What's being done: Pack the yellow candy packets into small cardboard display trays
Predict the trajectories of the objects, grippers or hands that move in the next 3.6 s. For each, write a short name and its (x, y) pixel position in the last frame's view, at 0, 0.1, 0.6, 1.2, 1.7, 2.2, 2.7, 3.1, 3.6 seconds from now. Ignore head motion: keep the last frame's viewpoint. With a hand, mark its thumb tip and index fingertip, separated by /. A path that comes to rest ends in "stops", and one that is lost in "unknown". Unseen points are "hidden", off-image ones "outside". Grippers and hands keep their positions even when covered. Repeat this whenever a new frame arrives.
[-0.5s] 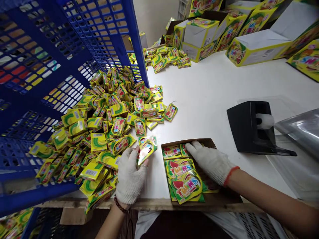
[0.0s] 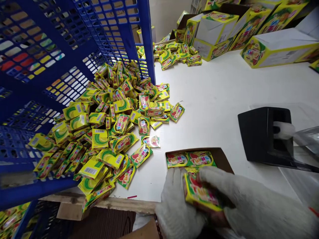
yellow candy packet: (202, 193) (198, 206) stops
yellow candy packet: (177, 159) (177, 159) (177, 159) (176, 159) (177, 157) (178, 156) (183, 155) (181, 157) (179, 162)
left hand: (209, 193)/(201, 173) (202, 194)/(195, 173) (209, 204)/(194, 186) (204, 208)/(191, 191) (205, 204)/(192, 191) (204, 204)/(191, 197) (207, 209)/(191, 197) (207, 209)/(192, 196) (204, 206)/(195, 195)
right hand: (215, 204)/(193, 184) (210, 216)/(187, 190) (208, 174)/(196, 175) (198, 166)/(184, 164) (194, 163)/(184, 160) (194, 159)/(192, 157) (202, 163)/(194, 163) (199, 157)/(194, 160) (199, 161)/(190, 162)

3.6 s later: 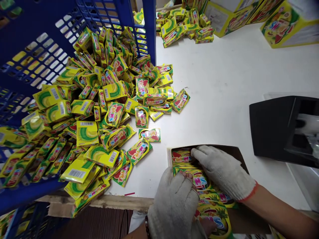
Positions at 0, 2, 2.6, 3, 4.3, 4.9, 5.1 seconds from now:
yellow candy packet: (184, 161) (286, 186) (304, 189) outside (222, 176) (186, 164) (201, 181)
left hand: (217, 218)/(202, 200) (198, 170)/(199, 166) (211, 160)/(207, 159) (209, 165)/(207, 166) (209, 200)/(201, 183) (211, 236)/(204, 207) (196, 208)/(198, 197)
right hand: (206, 158)/(194, 158) (296, 175)/(277, 165) unknown

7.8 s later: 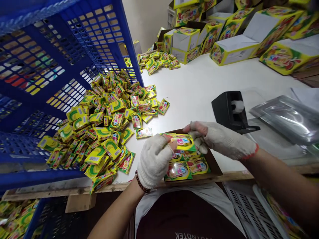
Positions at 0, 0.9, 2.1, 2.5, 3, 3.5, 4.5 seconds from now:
yellow candy packet: (144, 133) (147, 132) (193, 150) (193, 153) stops
yellow candy packet: (180, 142) (194, 168) (200, 167) stops
yellow candy packet: (137, 121) (137, 121) (138, 118) (142, 128) (145, 132) (141, 126) (184, 139)
left hand: (170, 149)/(178, 145) (144, 136)/(146, 131) (139, 117)/(134, 109) (143, 126)/(137, 118) (139, 140)/(142, 128) (141, 130)/(137, 125) (178, 152)/(176, 138)
right hand: (188, 125)/(182, 134) (196, 161)/(189, 159) (192, 149)/(188, 148) (197, 154)/(186, 145) (194, 157)/(183, 147) (190, 153)/(182, 148) (193, 135)/(190, 136)

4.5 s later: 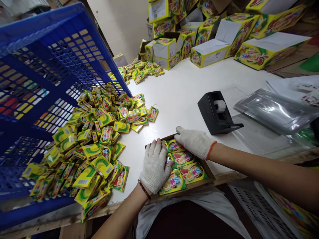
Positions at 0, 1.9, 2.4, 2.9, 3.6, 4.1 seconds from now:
yellow candy packet: hidden (184, 141) (189, 175) (188, 177) (194, 174) (194, 174)
yellow candy packet: hidden (133, 131) (166, 152) (166, 153) (175, 183) (171, 181)
left hand: (169, 160)/(166, 146) (133, 135)/(129, 127) (163, 154)/(161, 145) (164, 154)/(162, 145) (181, 155)/(184, 149) (150, 143)/(151, 134)
right hand: (181, 141)/(179, 142) (190, 144)/(184, 140) (196, 176)/(182, 168) (187, 170)/(179, 165) (187, 151)/(182, 150) (185, 152)/(179, 151)

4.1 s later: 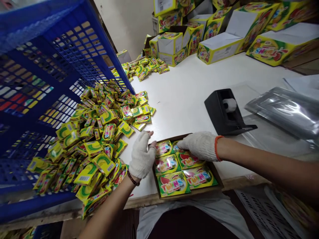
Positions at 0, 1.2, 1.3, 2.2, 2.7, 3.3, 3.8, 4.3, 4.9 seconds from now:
yellow candy packet: hidden (176, 126) (180, 128) (179, 145) (182, 144) (185, 144) stops
yellow candy packet: hidden (143, 121) (143, 121) (143, 121) (143, 121) (144, 119) (157, 118) (197, 178) (194, 178)
yellow candy packet: hidden hidden hidden hidden hidden hidden (124, 128) (164, 151) (167, 153)
left hand: (153, 142)/(154, 133) (163, 133)/(157, 133) (173, 146)/(167, 141) (177, 163)/(170, 146) (188, 161)/(183, 149) (149, 133)/(153, 131) (139, 132)/(134, 129) (157, 154)/(162, 154) (161, 159)/(166, 157)
right hand: (190, 153)/(183, 152) (175, 132)/(174, 137) (178, 130)/(173, 124) (185, 140)/(182, 141) (187, 140)/(180, 145) (152, 121)/(149, 120) (166, 123)/(163, 117) (223, 186)/(203, 181) (207, 178)/(204, 187)

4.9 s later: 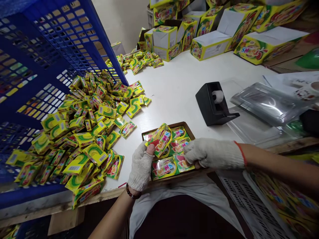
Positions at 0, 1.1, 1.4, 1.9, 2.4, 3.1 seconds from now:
yellow candy packet: (159, 140) (164, 169) stops
yellow candy packet: (128, 129) (127, 128) (129, 127) (169, 113) (173, 132) hidden
left hand: (154, 143)/(159, 143) (128, 130)/(125, 125) (131, 131)/(125, 127) (161, 131)/(157, 122) (168, 138)/(167, 127) (186, 142)/(186, 132)
right hand: (196, 161)/(193, 169) (181, 136)/(182, 140) (178, 141)/(175, 138) (168, 118)/(162, 107) (170, 130)/(165, 125) (190, 109)/(177, 110)

